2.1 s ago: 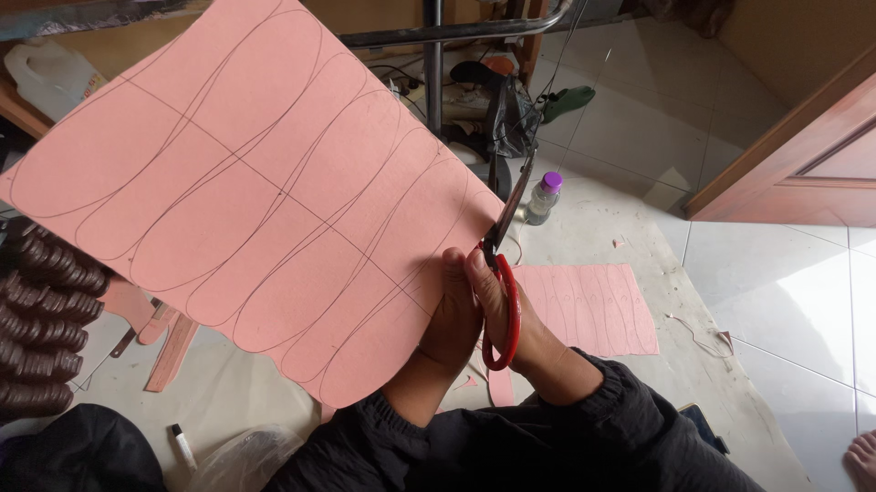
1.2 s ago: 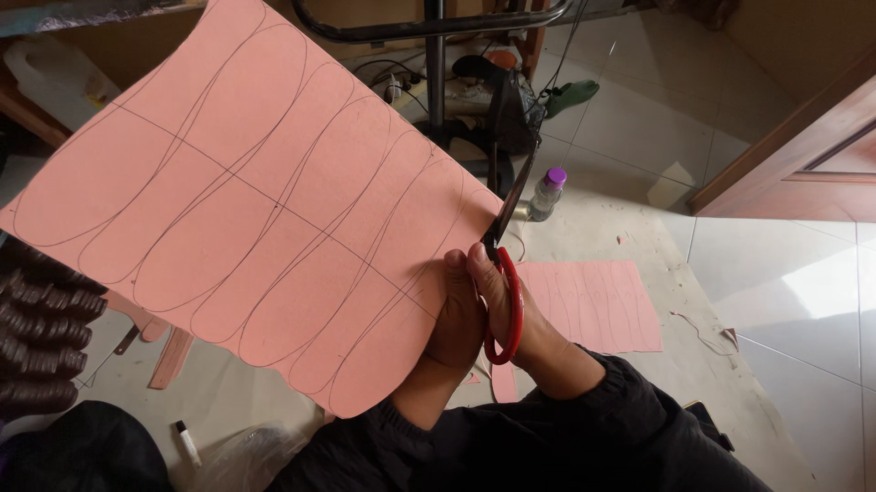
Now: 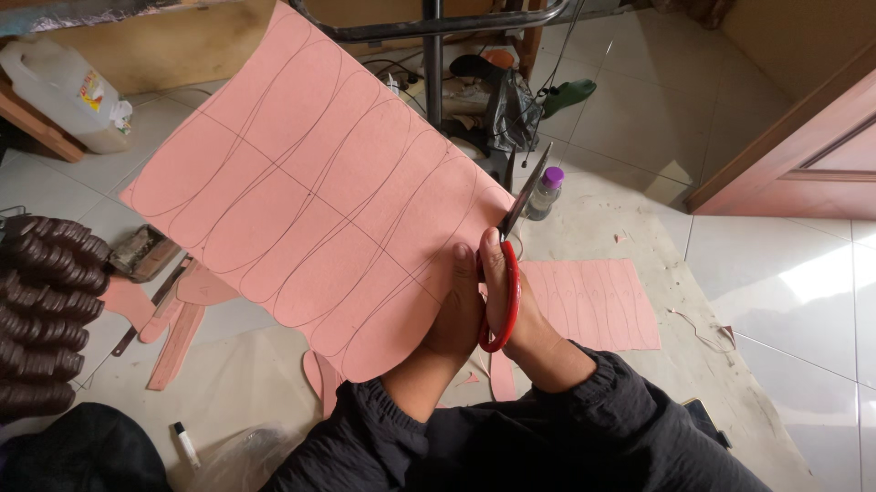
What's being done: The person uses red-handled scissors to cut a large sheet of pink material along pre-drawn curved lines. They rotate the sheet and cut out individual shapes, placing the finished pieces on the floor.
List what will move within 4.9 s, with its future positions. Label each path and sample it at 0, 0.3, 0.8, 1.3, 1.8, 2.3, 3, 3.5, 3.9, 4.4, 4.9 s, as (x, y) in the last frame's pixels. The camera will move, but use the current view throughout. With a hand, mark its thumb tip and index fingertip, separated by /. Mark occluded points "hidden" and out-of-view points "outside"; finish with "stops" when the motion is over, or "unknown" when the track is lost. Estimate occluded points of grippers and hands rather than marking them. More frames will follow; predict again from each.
red-handled scissors: (504, 243) (506, 241) (502, 244) (544, 220) (541, 215) (520, 266) (526, 272) stops
large pink sheet with traced outlines: (318, 195) (310, 183) (285, 188) (367, 161) (459, 228) (448, 301) (385, 341) (395, 338) stops
left hand: (464, 250)/(491, 242) (464, 251)/(498, 246) (468, 254)/(490, 240) (465, 271)/(481, 245) (516, 297)/(532, 268) (462, 233)/(429, 206) (473, 240)/(435, 256) (463, 228)/(427, 252) stops
right hand: (495, 233)/(462, 264) (497, 231)/(465, 264) (488, 235)/(466, 272) (525, 213)/(508, 237) (513, 236)/(510, 239) (508, 295)/(514, 295) (512, 292)/(521, 311) (515, 293)/(520, 313) (518, 284)/(530, 320) (515, 284)/(530, 323) (517, 286)/(539, 329)

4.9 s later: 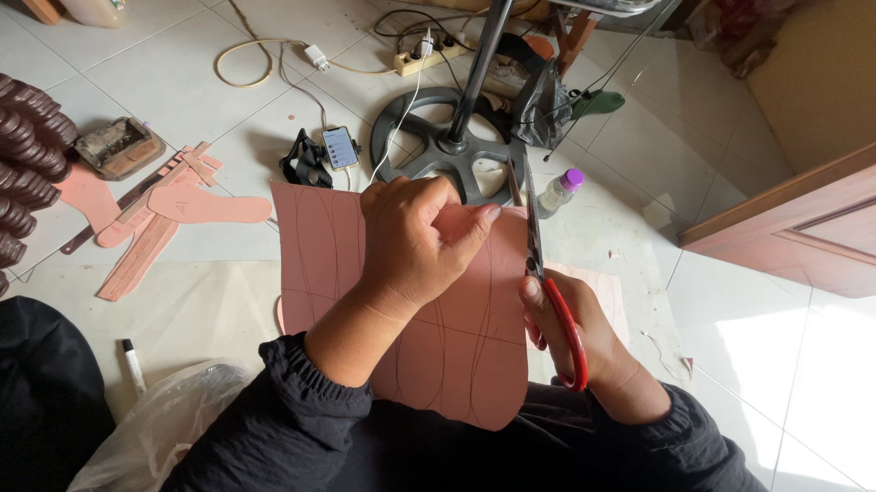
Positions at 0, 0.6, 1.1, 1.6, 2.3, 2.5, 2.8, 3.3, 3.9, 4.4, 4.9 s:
red-handled scissors: (537, 269) (541, 274) (543, 281) (542, 270) (564, 230) (567, 233) (553, 262) (567, 266) (567, 261) (569, 255) (575, 255)
large pink sheet with traced outlines: (402, 306) (400, 296) (395, 280) (403, 273) (467, 131) (473, 166) (438, 161) (404, 166) (380, 162) (361, 140) (383, 118)
left hand: (494, 209)/(451, 224) (495, 215)/(448, 226) (491, 224)/(448, 223) (494, 215)/(455, 203) (535, 228)/(544, 221) (494, 219)/(580, 216) (478, 219)/(499, 190) (512, 232)/(529, 220) (514, 233)/(562, 246) (510, 229)/(540, 217) (512, 221)/(540, 213)
right hand: (528, 277)/(534, 324) (527, 284)/(542, 323) (526, 296)/(551, 327) (526, 288)/(552, 321) (542, 243)/(569, 264) (545, 248)/(560, 265) (535, 281)/(537, 297) (559, 280)/(533, 299) (560, 267)/(530, 288) (561, 261)/(551, 302) (565, 263)/(561, 303)

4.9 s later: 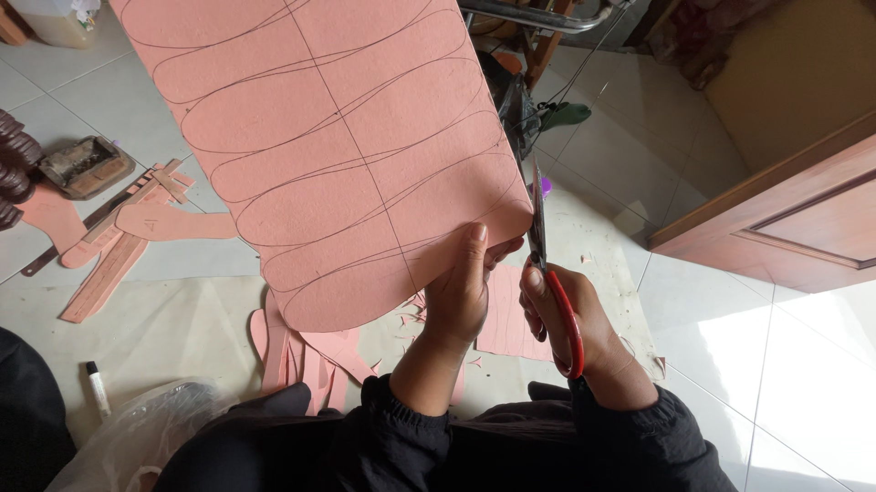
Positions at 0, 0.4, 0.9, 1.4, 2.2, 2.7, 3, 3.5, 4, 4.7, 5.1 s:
red-handled scissors: (539, 260) (542, 263) (540, 259) (539, 257) (535, 261) (491, 258) (490, 275) (512, 275) (519, 279) (521, 287) (519, 291)
large pink sheet with traced outlines: (346, 131) (352, 118) (368, 106) (370, 106) (368, 84) (367, 54) (361, 76) (394, 103) (404, 101) (431, 100) (446, 101)
left hand: (475, 228)/(504, 220) (476, 226)/(502, 221) (473, 225)/(506, 224) (476, 225)/(504, 222) (466, 220)/(492, 220) (447, 219)/(454, 213) (440, 239)/(463, 233) (467, 244)/(494, 240) (470, 243)/(490, 239) (472, 249)/(488, 242) (473, 258)/(491, 247)
right hand: (529, 267)/(529, 307) (531, 268)/(536, 311) (533, 269)/(530, 303) (532, 267)/(534, 306) (524, 269)/(531, 305) (480, 271)/(486, 304) (480, 292)/(475, 308) (503, 292)/(488, 305) (508, 295)/(499, 311) (511, 304)/(515, 320) (508, 305)/(507, 321)

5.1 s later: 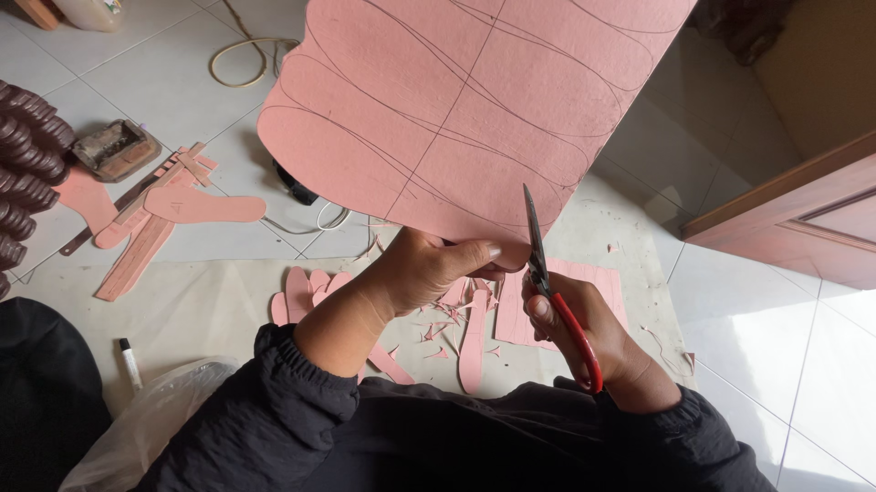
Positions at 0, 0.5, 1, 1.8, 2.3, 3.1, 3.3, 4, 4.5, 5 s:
red-handled scissors: (541, 282) (537, 287) (543, 277) (524, 272) (523, 270) (526, 277) (526, 276) (516, 281) stops
large pink sheet with traced outlines: (468, 79) (476, 83) (500, 70) (570, 83) (572, 78) (576, 85) (575, 83) (589, 111) (568, 132) (556, 131)
left hand: (494, 247)/(512, 235) (483, 250)/(502, 231) (484, 238)/(497, 217) (488, 224)/(490, 203) (482, 218)/(482, 208) (482, 223)/(485, 206) (482, 222)/(485, 209) (484, 236)/(486, 224) (479, 238)/(481, 234) (480, 236)/(491, 233)
right hand: (529, 296)/(528, 311) (525, 307)/(536, 325) (527, 298)/(545, 315) (515, 286)/(507, 301) (511, 285)/(520, 316) (510, 292)/(529, 321) (508, 291)/(528, 321) (505, 295)/(510, 324) (506, 288)/(510, 331) (508, 309)/(508, 325)

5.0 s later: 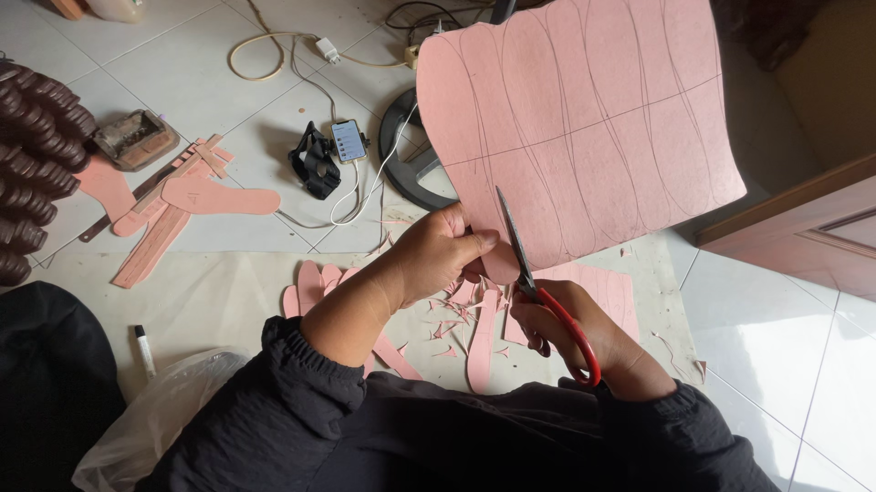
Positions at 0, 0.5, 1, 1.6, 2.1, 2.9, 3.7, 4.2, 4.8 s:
red-handled scissors: (527, 280) (525, 280) (522, 281) (524, 283) (525, 294) (530, 291) (532, 292) (539, 291) (520, 297)
large pink sheet with traced outlines: (575, 133) (571, 128) (570, 128) (565, 122) (592, 139) (594, 131) (599, 145) (592, 139) (513, 130)
left hand: (495, 236)/(505, 233) (492, 234)/(506, 231) (491, 234)/(503, 235) (469, 195)/(476, 203) (479, 214)/(487, 217) (479, 206)/(483, 211) (485, 218)/(497, 218) (485, 216)/(501, 228) (453, 191)/(458, 192)
right hand: (520, 311)/(519, 326) (514, 307)/(516, 321) (514, 304)/(520, 328) (518, 306)/(527, 328) (515, 323)/(516, 338) (518, 311)/(526, 335) (506, 316)/(518, 342) (515, 318)/(520, 336) (519, 325)/(521, 352)

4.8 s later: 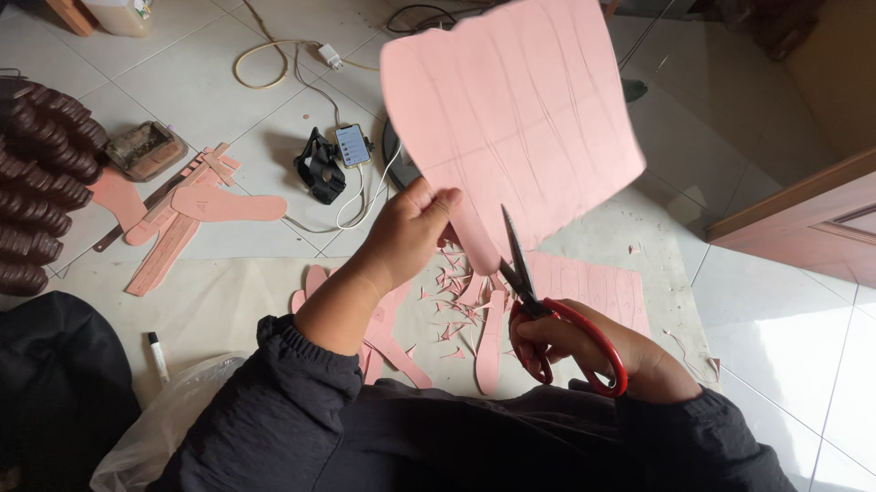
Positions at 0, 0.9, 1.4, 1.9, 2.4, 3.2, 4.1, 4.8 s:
red-handled scissors: (527, 297) (511, 272) (519, 266) (530, 274) (537, 275) (539, 274) (532, 285) (534, 280)
large pink sheet with traced outlines: (516, 130) (595, 151) (591, 133) (595, 134) (612, 120) (605, 121) (581, 144) (586, 136)
left hand: (457, 192)/(462, 193) (479, 197)/(481, 208) (478, 187)/(477, 210) (490, 192)/(498, 211) (493, 196)/(502, 210) (492, 197)/(495, 215) (477, 188)/(488, 193) (474, 184)/(484, 194)
right hand: (526, 325)/(529, 352) (501, 295)/(496, 308) (507, 285)/(517, 315) (511, 288)/(516, 322) (518, 291)/(531, 325) (522, 289)/(533, 316) (513, 307)/(521, 329) (519, 301)/(533, 331)

